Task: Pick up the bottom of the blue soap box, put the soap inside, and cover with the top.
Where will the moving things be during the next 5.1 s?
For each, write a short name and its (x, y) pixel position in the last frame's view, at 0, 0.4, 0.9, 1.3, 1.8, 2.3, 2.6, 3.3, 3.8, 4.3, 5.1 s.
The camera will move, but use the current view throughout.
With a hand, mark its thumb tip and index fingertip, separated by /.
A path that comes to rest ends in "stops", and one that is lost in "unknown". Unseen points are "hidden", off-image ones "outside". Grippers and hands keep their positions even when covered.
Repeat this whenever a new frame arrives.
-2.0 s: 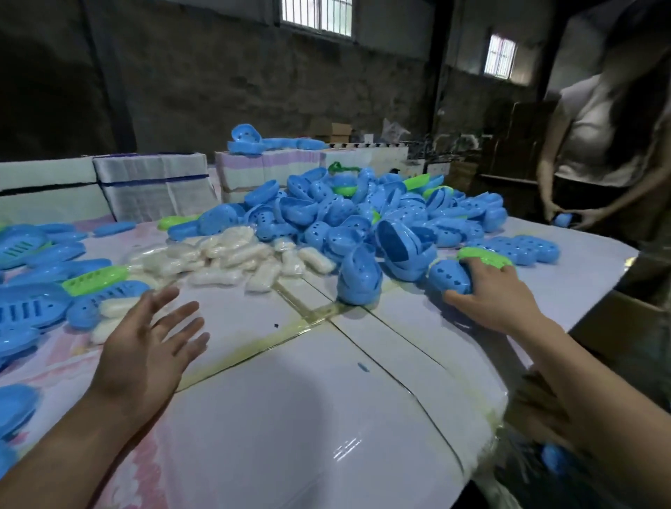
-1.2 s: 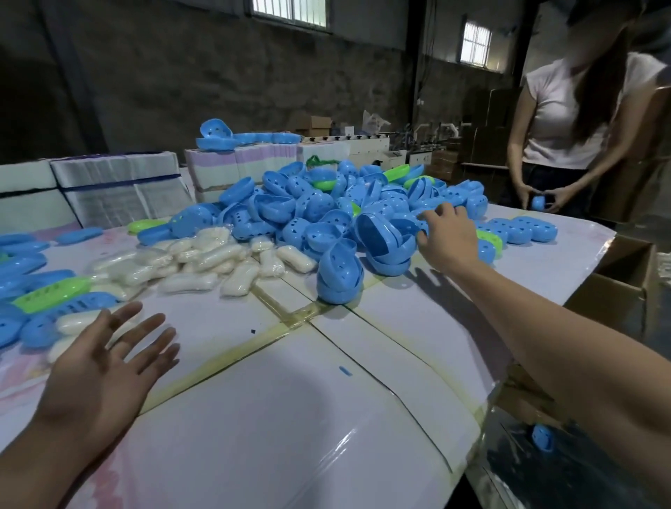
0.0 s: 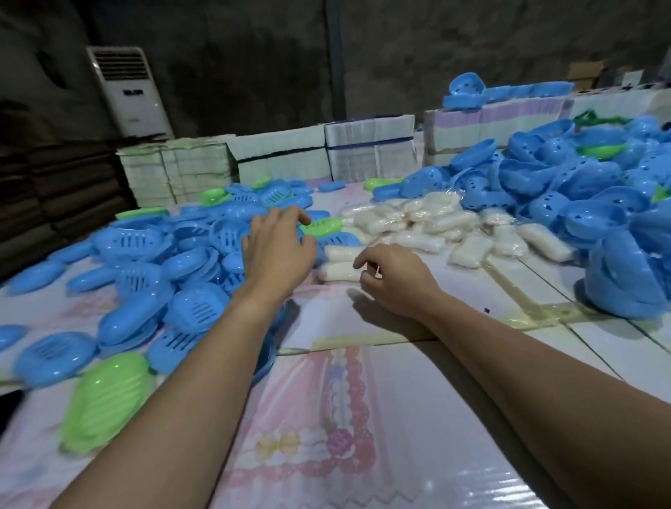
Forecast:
blue slotted soap box bottom: hidden (270, 263) (268, 262) (304, 212) (317, 282) (326, 280) (324, 282) (326, 284) (331, 286) (329, 286) (339, 284)
wrapped white soap bar: (342, 272) (342, 272) (342, 272) (344, 271) (347, 276) (320, 257) (308, 265) (320, 276) (339, 280) (342, 280) (351, 277)
blue perforated soap box lid: (596, 221) (596, 221) (596, 221) (596, 221) (596, 221) (596, 221) (596, 221) (596, 221) (596, 221) (582, 217) (387, 221)
left hand: (303, 237)/(306, 221) (270, 278)/(265, 247) (279, 281)/(263, 257) (338, 206)/(310, 206) (296, 228)/(331, 256) (282, 230)/(346, 245) (279, 232)/(346, 246) (338, 260)/(346, 261) (342, 271)/(344, 258) (342, 270)/(347, 261) (340, 254)/(354, 254)
right hand: (367, 271)/(354, 267) (353, 277)/(344, 260) (354, 285)/(347, 253) (349, 284)/(348, 253) (342, 281)/(344, 262) (336, 263)/(325, 241) (326, 270)/(315, 253) (339, 265)/(328, 267) (507, 230)/(512, 216) (534, 235)/(531, 227) (388, 216)/(387, 195)

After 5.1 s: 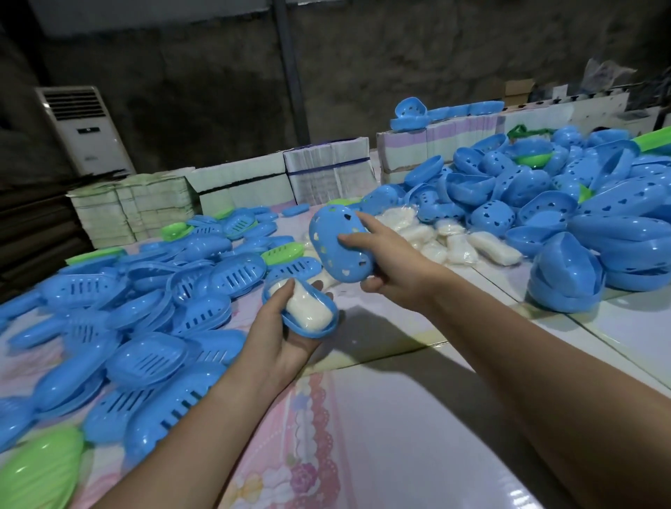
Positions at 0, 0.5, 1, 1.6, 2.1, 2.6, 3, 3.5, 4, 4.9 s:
blue slotted soap box bottom: (300, 310) (289, 311) (295, 311) (279, 316) (285, 313) (283, 309) (296, 317) (290, 317) (285, 313) (287, 309)
wrapped white soap bar: (302, 304) (295, 305) (303, 307) (288, 312) (290, 306) (293, 299) (306, 313) hidden hidden hidden
blue perforated soap box lid: (341, 242) (320, 274) (326, 281) (299, 294) (302, 298) (305, 295) (312, 295) (301, 300) stops
left hand: (298, 280)/(312, 278) (296, 280)/(310, 270) (297, 277)/(319, 271) (281, 276)/(311, 273) (269, 270)/(320, 274) (274, 265)/(318, 273) (288, 260)/(320, 275) (272, 261)/(319, 274) (267, 260)/(314, 272) (273, 259)/(310, 270)
right hand: (339, 238)/(337, 218) (305, 294)/(334, 235) (309, 295)/(334, 269) (284, 308)/(296, 263) (288, 305)/(306, 255) (288, 288)/(305, 256) (296, 274)/(308, 257) (285, 287)/(308, 263) (279, 293)/(298, 261) (286, 283)/(294, 257)

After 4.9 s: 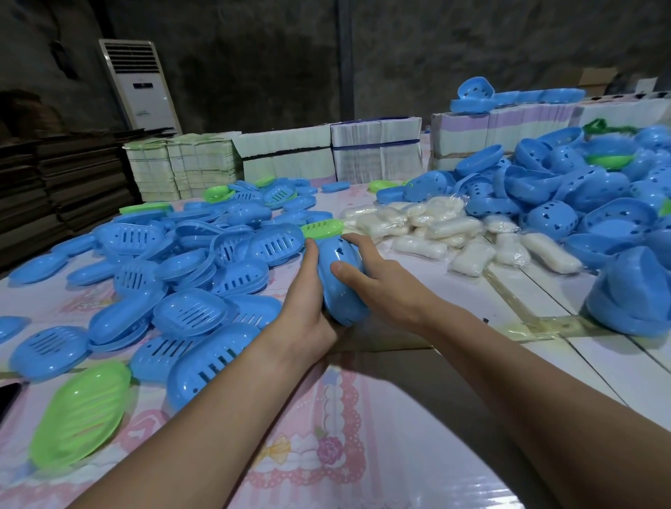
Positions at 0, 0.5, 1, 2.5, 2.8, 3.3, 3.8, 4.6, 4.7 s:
blue slotted soap box bottom: (335, 288) (358, 283) (402, 261) outside outside outside outside hidden hidden
blue perforated soap box lid: (343, 278) (366, 273) (409, 251) outside outside outside outside hidden hidden
left hand: (320, 235)/(354, 250) (330, 220)/(368, 245) (358, 203)/(393, 226) (409, 235)/(440, 256) (419, 245)/(447, 265) (430, 250)/(440, 267) (418, 251)/(445, 270) (346, 268)/(343, 248) (335, 268)/(343, 242)
right hand: (331, 261)/(339, 235) (343, 256)/(344, 233) (377, 229)/(374, 212) (669, 298)/outside outside outside (661, 210)/(656, 197) (404, 277)/(394, 268) (401, 280)/(391, 273)

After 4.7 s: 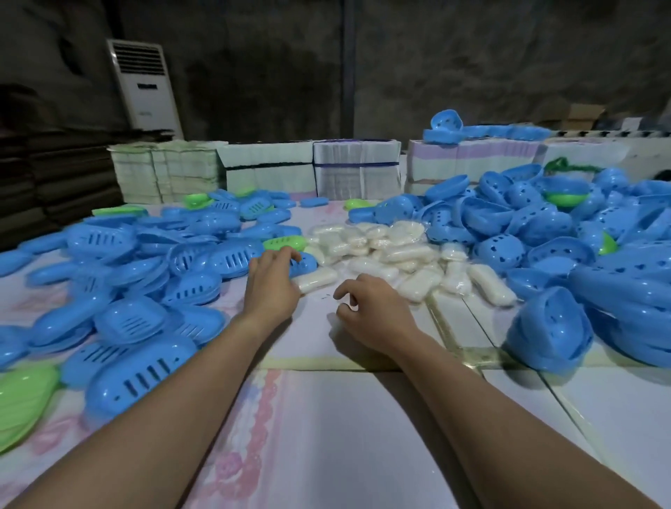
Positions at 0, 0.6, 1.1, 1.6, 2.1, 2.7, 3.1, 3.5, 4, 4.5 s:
blue slotted soap box bottom: (297, 264) (297, 262) (347, 265) (349, 295) (355, 298) (358, 310) (359, 304) (359, 304) (359, 305) (355, 312)
wrapped white soap bar: (418, 284) (418, 284) (423, 281) (428, 277) (377, 286) (356, 297) (359, 299) (359, 299) (359, 300) (355, 306)
blue perforated soap box lid: (499, 253) (499, 253) (499, 253) (499, 253) (499, 253) (499, 253) (500, 250) (500, 247) (486, 226) (359, 280)
left hand: (285, 285)/(296, 260) (282, 280)/(301, 236) (361, 276)/(344, 241) (324, 265)/(365, 288) (327, 267)/(372, 279) (333, 269)/(376, 280) (327, 272)/(379, 298) (329, 272)/(379, 299) (330, 275)/(374, 296) (331, 267)/(377, 279)
right hand: (340, 302)/(333, 294) (344, 299)/(337, 291) (401, 286)/(410, 253) (402, 298)/(407, 297) (365, 283)/(356, 275) (360, 304)/(353, 286) (457, 256)/(472, 233) (461, 250)/(484, 237) (459, 241)/(467, 228) (366, 309)/(351, 289)

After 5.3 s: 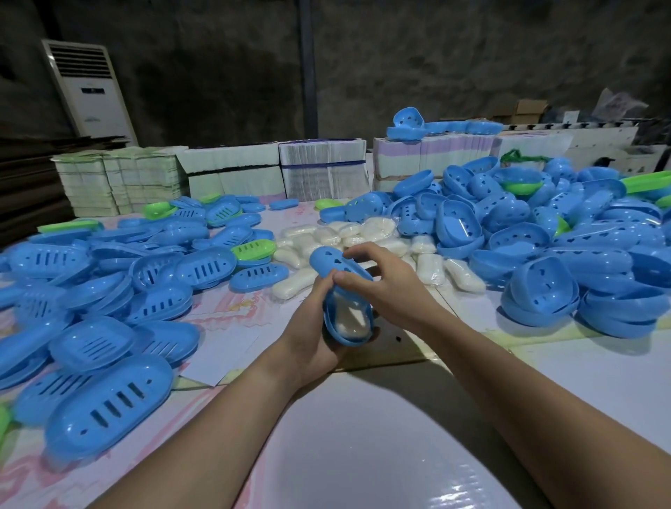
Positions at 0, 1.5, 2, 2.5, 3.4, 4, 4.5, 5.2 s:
blue slotted soap box bottom: (347, 318) (328, 312) (324, 307) (327, 310) (331, 310) (325, 312) (329, 301) outside
blue perforated soap box lid: (342, 273) (332, 291) (330, 296) (332, 299) (337, 299) (331, 301) (334, 291) outside
left hand: (343, 270)/(360, 274) (309, 261)/(347, 273) (307, 262)/(339, 271) (306, 266)/(336, 273) (312, 269)/(337, 279) (304, 269)/(332, 278) (294, 254)/(342, 254) (307, 263)/(344, 270)
right hand: (333, 273)/(340, 254) (332, 288)/(333, 250) (326, 294)/(330, 257) (328, 295)/(328, 256) (331, 286)/(332, 267) (324, 294)/(329, 265) (324, 291)/(331, 252) (639, 373)/outside

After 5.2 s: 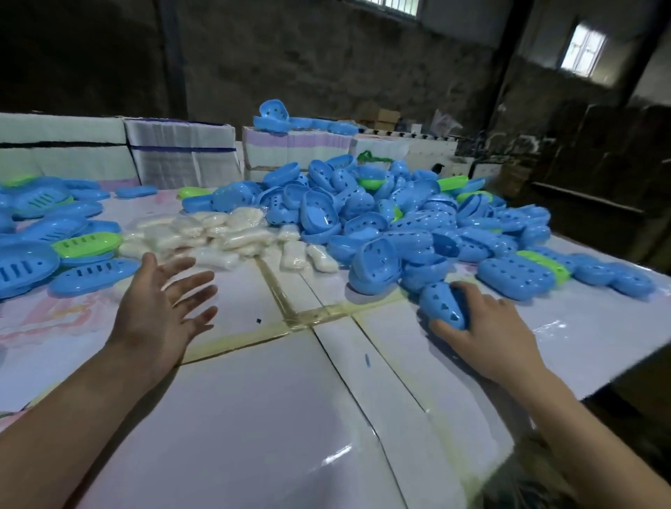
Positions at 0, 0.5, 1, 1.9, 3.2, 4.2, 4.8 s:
blue slotted soap box bottom: (443, 315) (499, 283) (524, 284) hidden hidden hidden hidden
blue perforated soap box lid: (443, 304) (499, 275) (527, 275) hidden hidden hidden hidden
blue slotted soap box bottom: (94, 277) (94, 277) (94, 277) (94, 277) (152, 261) (172, 286) (182, 287)
wrapped white soap bar: (213, 258) (213, 258) (213, 258) hidden hidden (218, 255) (179, 246)
left hand: (153, 253)/(200, 259) (150, 284)/(181, 278) (159, 276)/(196, 272) (146, 268)/(153, 257) (160, 264)/(130, 244) (111, 255)/(182, 273) (131, 249)/(171, 258)
right hand: (430, 317)/(453, 284) (490, 284)/(501, 266) (456, 236)/(461, 224) (194, 280)/(180, 276) (212, 278)/(201, 271) (204, 268)/(220, 258) (181, 249)/(188, 234)

